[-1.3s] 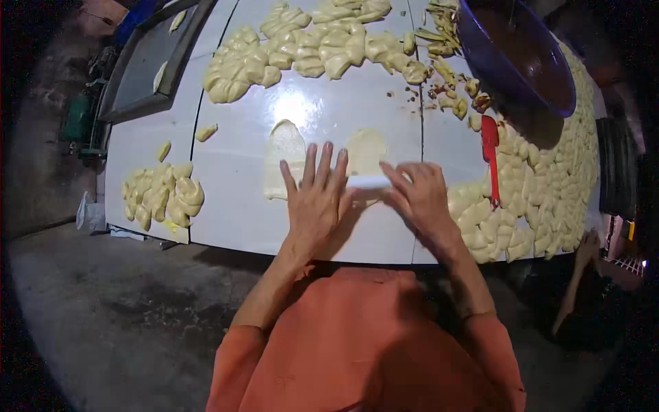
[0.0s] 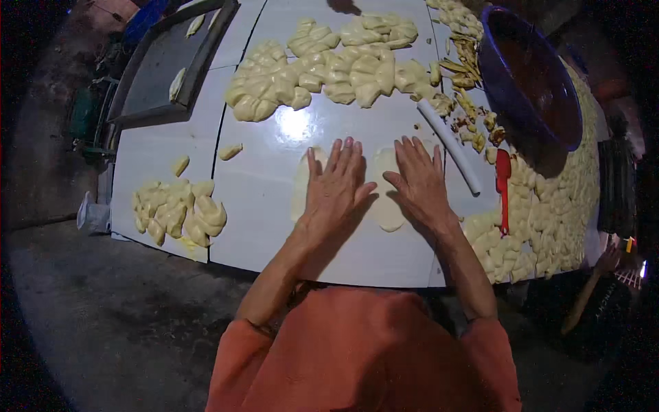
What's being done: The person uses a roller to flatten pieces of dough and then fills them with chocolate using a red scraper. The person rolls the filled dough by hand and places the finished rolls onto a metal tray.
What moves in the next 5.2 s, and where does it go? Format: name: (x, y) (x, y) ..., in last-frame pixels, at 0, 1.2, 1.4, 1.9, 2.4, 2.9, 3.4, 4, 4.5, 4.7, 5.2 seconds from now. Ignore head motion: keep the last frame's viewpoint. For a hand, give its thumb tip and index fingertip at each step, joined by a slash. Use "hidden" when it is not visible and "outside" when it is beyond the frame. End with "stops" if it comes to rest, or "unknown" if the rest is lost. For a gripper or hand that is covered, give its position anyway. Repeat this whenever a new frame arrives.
red scraper: (504, 185) (549, 154) (545, 103) (531, 107) (547, 113) (449, 202) (429, 203) (463, 170) (520, 106) (528, 105) (544, 113)
left hand: (372, 185)/(353, 146) (374, 255)/(365, 218) (380, 259)/(365, 223) (379, 259)/(371, 227) (379, 257)/(377, 230) (385, 254)/(385, 230) (387, 254)/(388, 228) (376, 262)/(376, 235) (374, 263)/(374, 239) (373, 264)/(375, 238) (378, 258)/(378, 233)
right hand: (378, 180)/(392, 145) (543, 163)/(545, 155) (545, 107)/(547, 99) (526, 109)/(526, 104) (540, 112)/(535, 114) (451, 204)/(449, 194) (431, 204)/(434, 193) (465, 170)/(458, 165) (520, 106)/(524, 102) (526, 107)/(526, 105) (539, 110)/(535, 111)

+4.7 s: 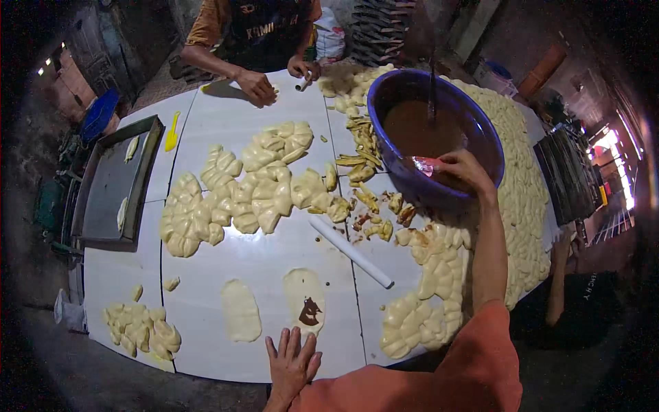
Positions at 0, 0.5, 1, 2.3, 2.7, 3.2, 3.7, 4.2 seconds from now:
red scraper: (436, 166) (451, 168) (355, 263) (287, 323) (449, 238) (457, 221) (463, 205) (429, 248)
left hand: (317, 358)/(311, 338) (319, 353)/(311, 334) (288, 360)/(267, 336) (272, 365)/(259, 338) (264, 363)/(250, 340) (257, 361)/(244, 339) stops
right hand: (433, 169)/(436, 165) (446, 168)/(444, 169) (346, 271)/(346, 257) (280, 329)/(290, 319) (444, 233)/(442, 233) (449, 179)/(452, 179) (459, 215)/(462, 222) (384, 204)/(391, 198)

